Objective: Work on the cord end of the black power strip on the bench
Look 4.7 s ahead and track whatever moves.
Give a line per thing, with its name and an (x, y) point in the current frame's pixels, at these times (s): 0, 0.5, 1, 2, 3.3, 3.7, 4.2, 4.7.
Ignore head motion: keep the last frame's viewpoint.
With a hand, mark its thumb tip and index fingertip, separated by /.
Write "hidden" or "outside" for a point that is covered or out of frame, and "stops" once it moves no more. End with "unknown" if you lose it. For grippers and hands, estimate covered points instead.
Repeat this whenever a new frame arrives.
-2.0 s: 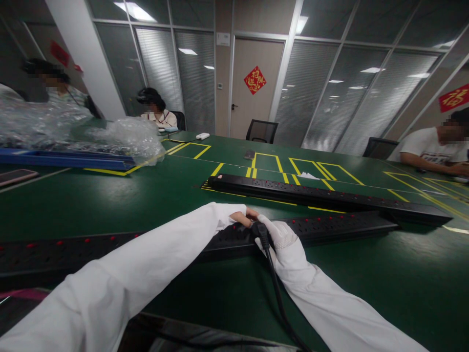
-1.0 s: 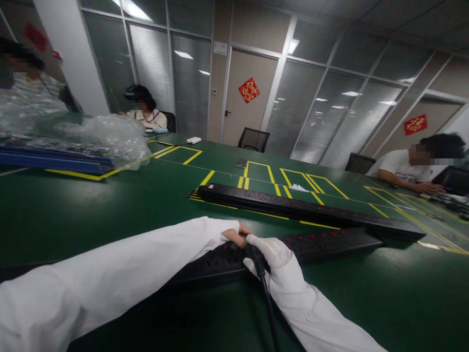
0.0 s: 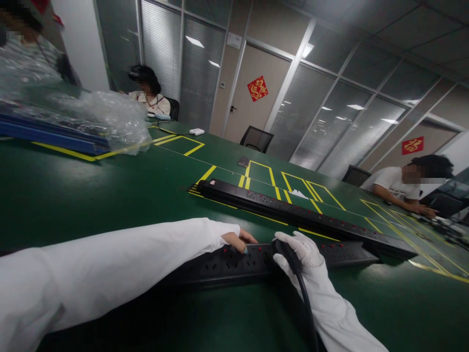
black power plug with cord: (283, 250) (275, 256) (272, 258) stops
left hand: (247, 252)/(258, 247) (247, 252)/(258, 245) (248, 252)/(257, 246) (262, 246)/(264, 248) stops
right hand: (279, 249)/(278, 232) (270, 259)/(270, 242) (268, 260)/(268, 241) (267, 261)/(270, 242) (271, 267)/(275, 241) stops

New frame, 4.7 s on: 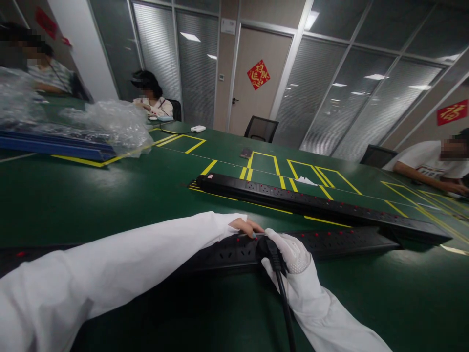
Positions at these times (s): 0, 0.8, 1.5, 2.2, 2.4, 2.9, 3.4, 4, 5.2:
left hand: (261, 233)/(264, 237) (260, 234)/(264, 236) (259, 237)/(265, 235) (261, 231)/(264, 235) (260, 231)/(264, 234) (259, 232)/(264, 235) (260, 231)/(264, 233) (262, 234)/(265, 235) (255, 231)/(253, 230)

